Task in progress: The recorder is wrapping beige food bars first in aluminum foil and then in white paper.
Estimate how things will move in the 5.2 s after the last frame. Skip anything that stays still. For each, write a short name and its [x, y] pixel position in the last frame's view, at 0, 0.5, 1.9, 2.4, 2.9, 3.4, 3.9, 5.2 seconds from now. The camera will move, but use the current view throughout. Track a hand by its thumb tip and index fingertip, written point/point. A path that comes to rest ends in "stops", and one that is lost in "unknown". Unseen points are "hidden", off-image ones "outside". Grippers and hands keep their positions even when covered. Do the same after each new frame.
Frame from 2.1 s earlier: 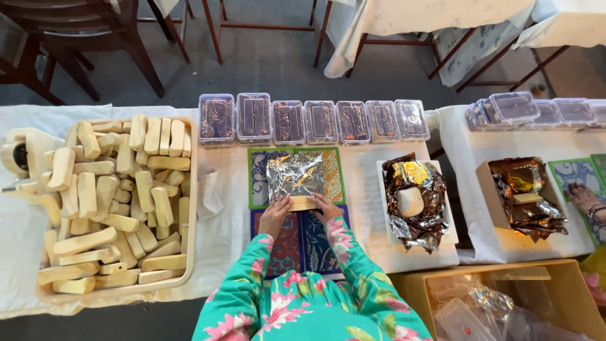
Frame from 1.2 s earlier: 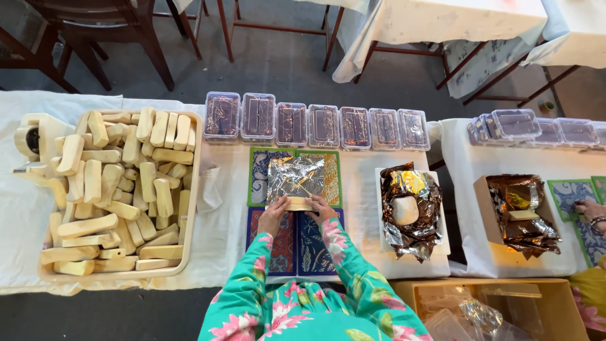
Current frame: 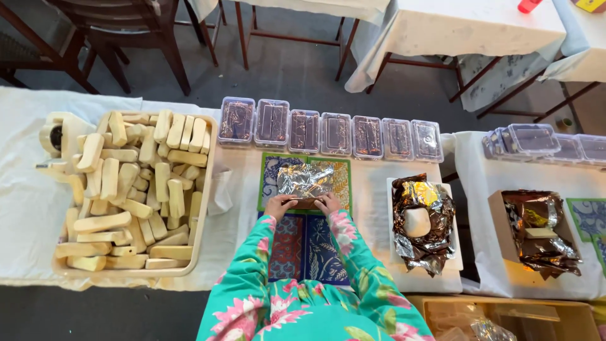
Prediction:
left hand: [298, 201]/[296, 195] [298, 202]/[296, 198] [309, 212]/[309, 197] [310, 210]/[310, 199] [310, 205]/[311, 195] [302, 211]/[303, 192] [289, 187]/[274, 176] [301, 208]/[298, 193]
right hand: [315, 201]/[317, 196] [316, 203]/[317, 198] [316, 198]/[318, 198] [317, 197]/[319, 196] [311, 215]/[310, 198] stops

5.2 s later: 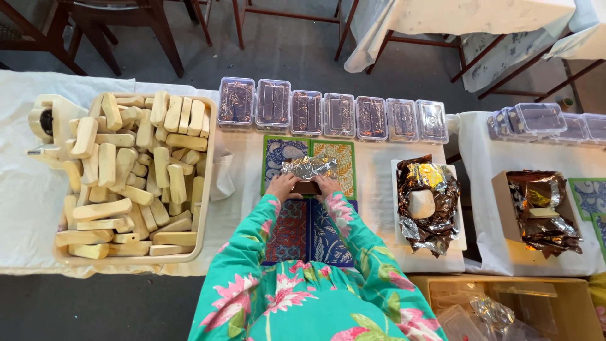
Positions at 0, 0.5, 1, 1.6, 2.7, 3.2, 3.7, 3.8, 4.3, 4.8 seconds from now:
silver and brown foil wrapper: [308, 173] [306, 176] [307, 179] [304, 186] [295, 187] [300, 185] [306, 186] stops
left hand: [302, 192]/[298, 178] [286, 170]/[273, 161] [296, 176]/[289, 170] [297, 183]/[295, 177] [279, 182]/[284, 172] [299, 190]/[303, 180] [294, 193]/[302, 185] [289, 193]/[297, 186] [293, 190]/[302, 178] [299, 185]/[302, 179]
right hand: [315, 198]/[311, 179] [313, 198]/[309, 180] [311, 199]/[308, 179] [310, 199]/[312, 177] [315, 187]/[311, 183] [312, 187]/[309, 182] [314, 191]/[310, 181] [315, 190]/[310, 181] stops

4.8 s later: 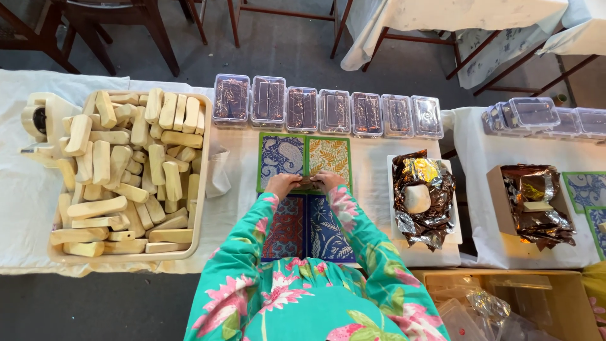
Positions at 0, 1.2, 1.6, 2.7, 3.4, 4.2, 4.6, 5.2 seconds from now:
silver and brown foil wrapper: [305, 182] [312, 177] [314, 176] [307, 186] [302, 188] [297, 186] [293, 187] [303, 184]
left hand: [299, 183]/[301, 177] [292, 183]/[302, 171] [293, 182]/[302, 171] [301, 181]/[301, 177] [300, 182]/[300, 178] [285, 173]/[273, 166] [278, 175]/[269, 175] [300, 194]/[303, 174]
right hand: [314, 183]/[312, 179] [330, 171]/[339, 165] [329, 169]/[336, 164] [315, 181]/[313, 174] [310, 197]/[306, 178] stops

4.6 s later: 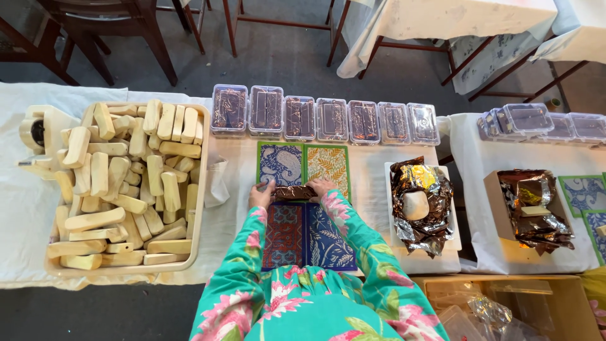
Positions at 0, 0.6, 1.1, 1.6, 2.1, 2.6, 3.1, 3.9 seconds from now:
silver and brown foil wrapper: [292, 193] [302, 190] [304, 190] [297, 154] [295, 144] [292, 142] [293, 150] [293, 150]
beige food bar: [95, 220] [95, 220] [95, 220] [95, 220] [95, 220] [95, 220] [95, 220] [119, 215]
left hand: [276, 181]/[268, 181] [299, 200]/[301, 181] [302, 199]/[301, 182] [289, 164]/[284, 147] [284, 150]/[283, 131] [285, 147]/[284, 130] [176, 178]/[159, 166] [139, 218]/[123, 203]
right hand: [310, 201]/[305, 184] [310, 200]/[306, 182] [310, 199]/[308, 177] [312, 207]/[316, 186] [312, 205]/[315, 188] [310, 204]/[312, 187] [296, 215]/[301, 188] [290, 219]/[297, 191]

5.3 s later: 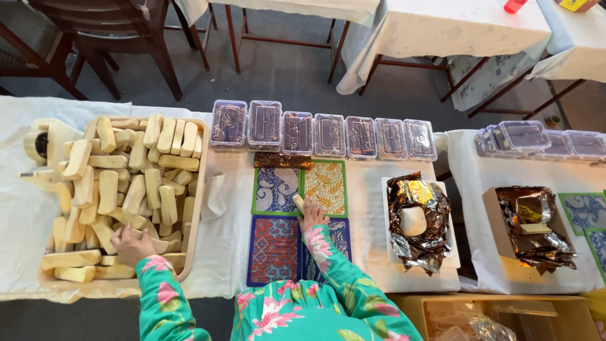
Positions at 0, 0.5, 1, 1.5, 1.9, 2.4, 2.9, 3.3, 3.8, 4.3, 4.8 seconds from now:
beige food bar: [301, 206] [302, 209] [305, 217] [312, 226] stops
beige food bar: [144, 240] [235, 207] [292, 224] [292, 224] [288, 220] [285, 210] [317, 217] [294, 197] [320, 220] [289, 202] [301, 214]
white paper tissue: [214, 197] [214, 197] [214, 197] [233, 191] [314, 201] [323, 190] [308, 199] [298, 213] [320, 202] [297, 214] [313, 208]
left hand: [148, 231]/[129, 227] [240, 209]/[236, 196] [250, 207]/[249, 192] [242, 207]/[241, 201] [300, 227]/[295, 214] [295, 225]/[288, 211] [318, 241]/[308, 211] [302, 223]/[275, 191] [318, 236]/[318, 216] [310, 230]/[271, 193] [287, 213]/[283, 193]
right hand: [298, 219]/[307, 195] [300, 218]/[308, 200] [303, 228]/[313, 205] [299, 210]/[305, 198] [320, 204]/[313, 205] [325, 201]/[320, 202] [324, 199]/[320, 194] [302, 205]/[300, 199] [333, 196]/[323, 199] [299, 209]/[298, 197] [318, 201]/[315, 199]

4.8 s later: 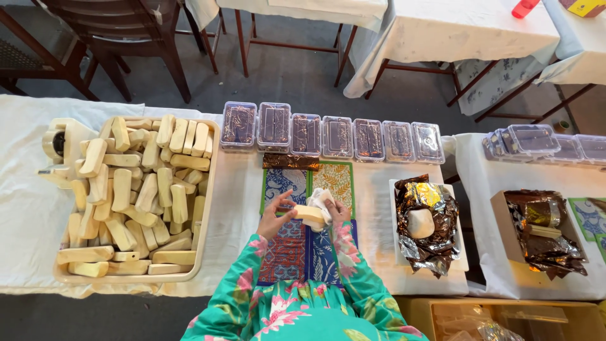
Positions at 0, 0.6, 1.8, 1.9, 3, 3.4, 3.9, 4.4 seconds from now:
beige food bar: [309, 213] [305, 194] [310, 196] [307, 201] [299, 202] [315, 213] [310, 208] [292, 209]
white paper tissue: [320, 207] [304, 210] [308, 209] [312, 209] [311, 209] [326, 199] [319, 206] [307, 215]
left hand: [295, 210]/[291, 191] [315, 220]/[286, 188] [310, 211]/[292, 203] [307, 207]/[287, 190] [315, 222]/[285, 189] [311, 216]/[308, 208] [320, 226]/[299, 201] [297, 206]/[284, 191]
right hand: [326, 200]/[323, 198] [314, 204]/[312, 198] [317, 204]/[315, 200] [318, 204]/[314, 201] [319, 206]/[313, 206] [340, 198]/[331, 199] [327, 204]/[324, 200] [315, 210]/[310, 213]

